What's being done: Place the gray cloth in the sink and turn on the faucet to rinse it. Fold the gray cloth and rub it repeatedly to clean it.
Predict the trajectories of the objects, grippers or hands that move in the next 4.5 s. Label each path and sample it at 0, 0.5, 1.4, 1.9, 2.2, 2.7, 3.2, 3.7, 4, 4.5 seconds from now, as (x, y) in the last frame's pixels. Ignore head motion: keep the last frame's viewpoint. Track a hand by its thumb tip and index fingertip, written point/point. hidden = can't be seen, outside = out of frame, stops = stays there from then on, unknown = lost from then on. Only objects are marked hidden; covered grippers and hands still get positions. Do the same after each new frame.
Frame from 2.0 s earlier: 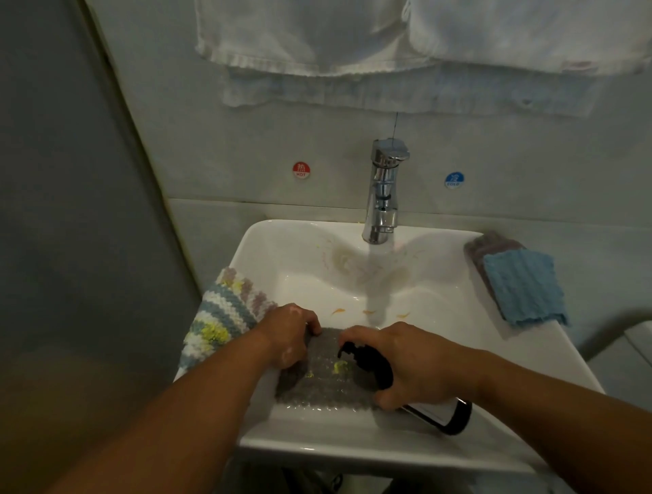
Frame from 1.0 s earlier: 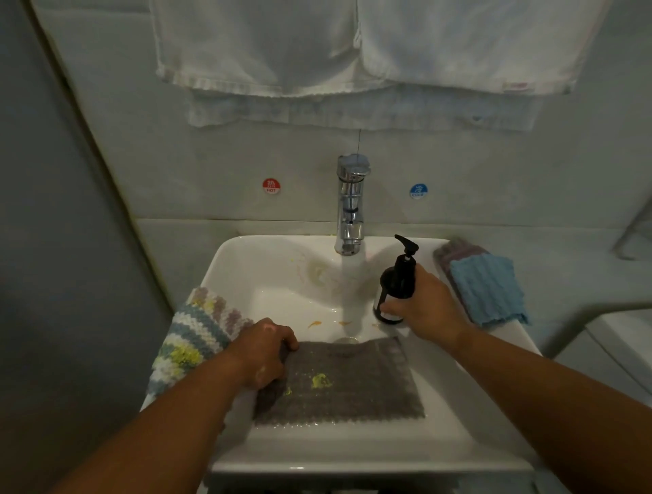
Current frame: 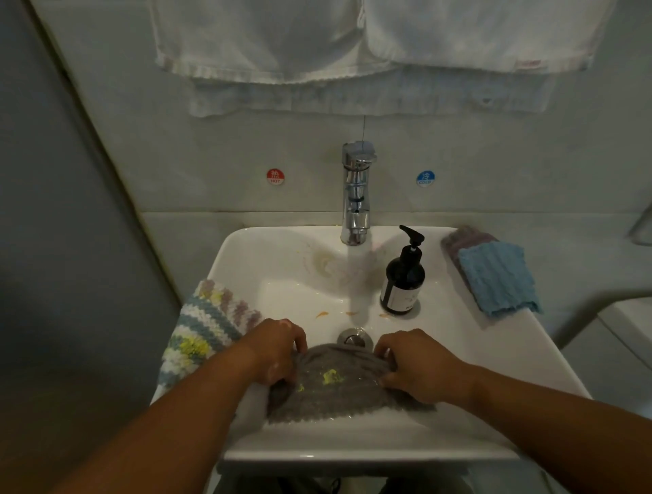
wet gray cloth: (342, 383) (355, 330) (350, 277) (365, 273) (363, 279) (367, 277) (366, 290) (349, 298) (361, 299) (358, 288)
left hand: (294, 374)/(304, 353) (324, 314)/(325, 314) (338, 251)/(344, 259) (343, 268)/(352, 282) (334, 259)/(345, 274) (347, 268)/(355, 283) (360, 269)/(363, 284) (316, 259)/(320, 270) (343, 264)/(349, 275) (338, 261)/(348, 270)
right hand: (375, 377)/(373, 355) (379, 320)/(379, 316) (356, 251)/(348, 263) (349, 257)/(351, 263) (349, 265)/(350, 271) (354, 266)/(355, 265) (364, 251)/(366, 250) (360, 286)/(366, 296) (362, 256)/(363, 268) (364, 253)/(362, 267)

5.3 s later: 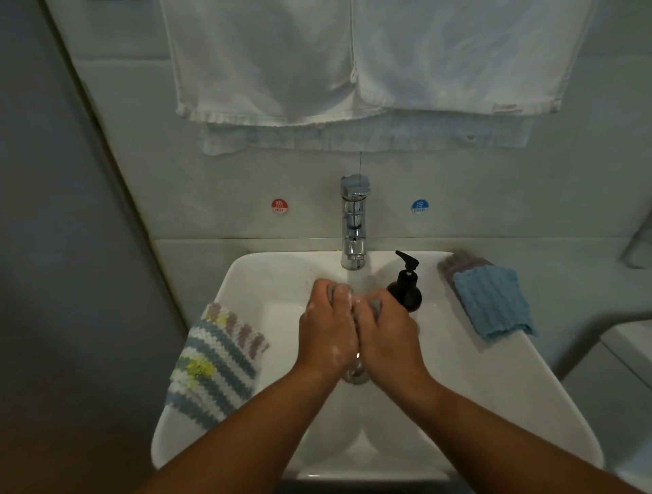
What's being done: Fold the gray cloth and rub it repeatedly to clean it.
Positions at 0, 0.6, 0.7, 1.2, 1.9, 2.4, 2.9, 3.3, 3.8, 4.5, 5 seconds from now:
wet gray cloth: (356, 311) (370, 315) (359, 313) (368, 298) (360, 316) (351, 309) (373, 313) (374, 322) (364, 319) (365, 312) (359, 311)
left hand: (338, 280)/(347, 290) (361, 288)/(368, 308) (342, 281)/(353, 297) (352, 289)/(357, 302) (337, 286)/(346, 294) (334, 275)/(343, 290) (361, 293)/(371, 310) (362, 302)/(370, 323) (350, 284)/(359, 305) (354, 289)/(360, 302) (348, 289)/(354, 300)
right hand: (355, 295)/(355, 311) (373, 270)/(372, 287) (360, 284)/(358, 298) (353, 285)/(352, 291) (378, 273)/(370, 280) (355, 286)/(350, 298) (375, 268)/(370, 285) (376, 276)/(372, 286) (364, 289)/(361, 300) (369, 279)/(364, 288) (362, 280)/(357, 287)

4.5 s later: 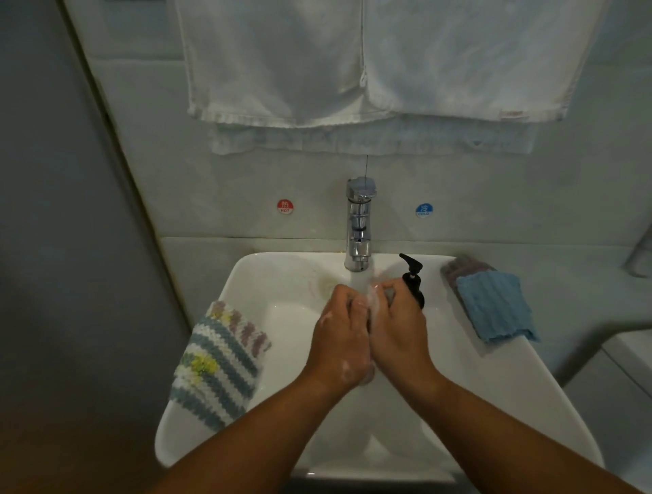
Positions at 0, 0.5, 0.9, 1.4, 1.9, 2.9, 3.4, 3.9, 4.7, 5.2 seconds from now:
wet gray cloth: (369, 314) (363, 312) (372, 315) (362, 318) (351, 327) (356, 331) (357, 316) (351, 311) (359, 313) (367, 305)
left hand: (359, 290)/(364, 303) (352, 291)/(358, 301) (360, 300)/(366, 312) (341, 292)/(340, 302) (299, 301)/(307, 296) (349, 312)/(331, 287) (347, 296)/(344, 290) (336, 291)/(344, 299) (354, 302)/(357, 309) (359, 295)/(363, 305)
right hand: (374, 281)/(368, 290) (367, 282)/(362, 288) (377, 280)/(372, 285) (378, 275)/(376, 283) (397, 315)/(385, 305) (353, 304)/(366, 286) (362, 297)/(356, 290) (352, 291)/(349, 305) (365, 285)/(360, 308) (369, 290)/(359, 312)

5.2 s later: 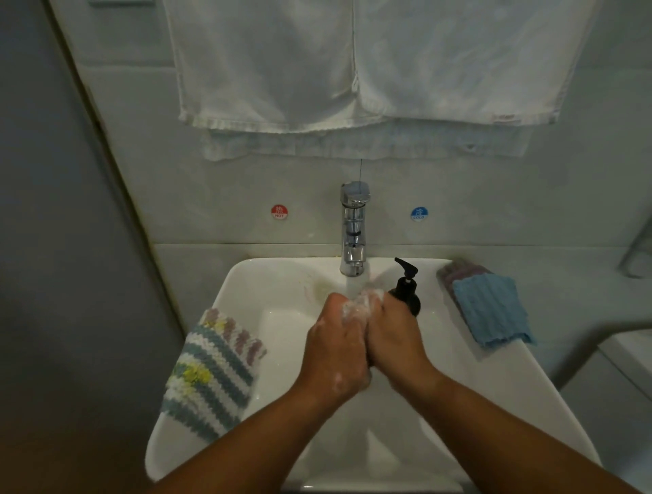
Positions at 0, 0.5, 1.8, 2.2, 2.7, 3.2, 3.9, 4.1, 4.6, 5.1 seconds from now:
wet gray cloth: (362, 311) (355, 331) (349, 322) (346, 320) (359, 328) (366, 321) (352, 331) (366, 332) (360, 331) (351, 326)
left hand: (353, 301)/(357, 311) (341, 295)/(345, 304) (340, 299)/(343, 310) (334, 301)/(340, 310) (361, 319)/(362, 324) (360, 313)/(365, 325) (336, 303)/(350, 314) (352, 316)/(366, 323) (338, 297)/(354, 307) (328, 299)/(344, 309)
right hand: (364, 295)/(353, 318) (349, 344)/(344, 361) (354, 310)/(346, 332) (350, 311)/(343, 332) (364, 292)/(363, 320) (376, 286)/(367, 311) (359, 304)/(351, 325) (375, 291)/(368, 314) (363, 309)/(353, 326) (352, 314)/(346, 334)

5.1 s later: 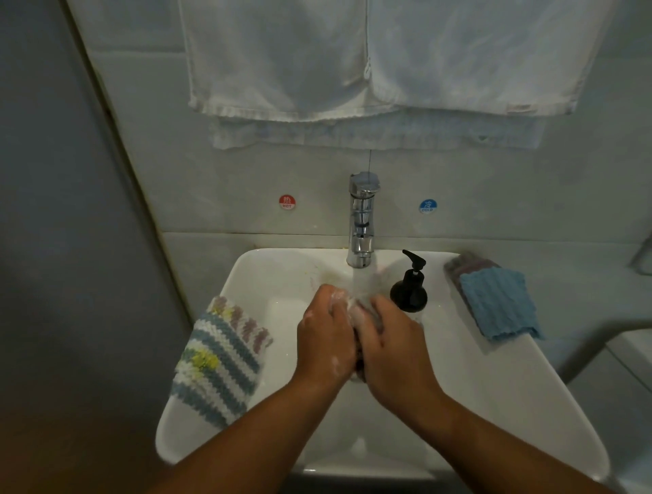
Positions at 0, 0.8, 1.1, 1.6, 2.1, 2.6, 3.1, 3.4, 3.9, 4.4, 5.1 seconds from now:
wet gray cloth: (359, 316) (362, 325) (366, 333) (369, 312) (355, 311) (371, 317) (373, 323) (358, 318) (375, 325) (360, 314) (365, 321)
left hand: (336, 289)/(351, 299) (327, 304)/(337, 293) (350, 285)/(358, 283) (352, 291)/(358, 287) (340, 281)/(346, 284) (359, 296)/(366, 301) (362, 293)/(371, 310) (355, 301)/(363, 310) (365, 304)/(377, 316) (356, 293)/(360, 304) (352, 298)/(360, 301)
right hand: (361, 304)/(354, 323) (373, 298)/(371, 292) (365, 297)/(360, 284) (376, 288)/(372, 271) (363, 291)/(355, 297) (377, 277)/(371, 289) (384, 281)/(378, 294) (362, 284)/(359, 297) (387, 280)/(379, 294) (369, 299)/(364, 308) (379, 298)/(370, 305)

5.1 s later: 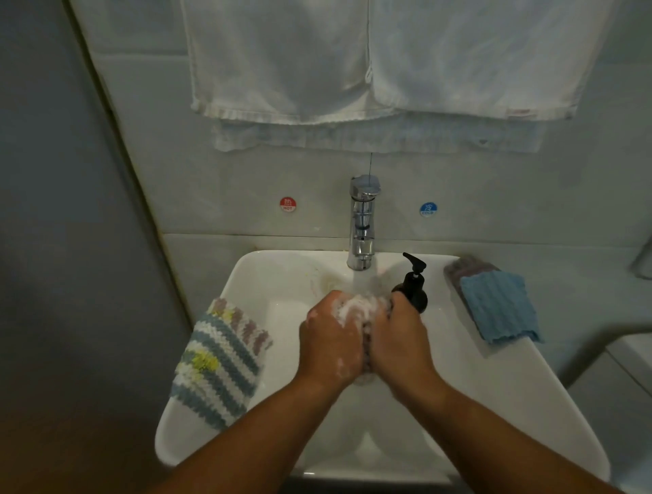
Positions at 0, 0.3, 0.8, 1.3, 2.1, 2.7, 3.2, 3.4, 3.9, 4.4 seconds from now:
wet gray cloth: (366, 324) (372, 329) (355, 324) (371, 330) (376, 331) (351, 326) (370, 328) (362, 326) (357, 322) (379, 332)
left hand: (352, 301)/(360, 304) (358, 303)/(364, 313) (343, 290)/(350, 295) (348, 311)/(358, 316) (352, 308)/(361, 314) (337, 302)/(339, 304) (350, 310)/(358, 319) (343, 295)/(347, 299) (348, 299)/(354, 307) (363, 305)/(370, 319)
right hand: (379, 301)/(371, 308) (385, 284)/(378, 293) (365, 298)/(359, 312) (384, 286)/(377, 295) (388, 285)/(381, 296) (357, 313)/(354, 328) (383, 296)/(377, 309) (370, 314)/(366, 326) (366, 299)/(362, 308) (389, 292)/(381, 296)

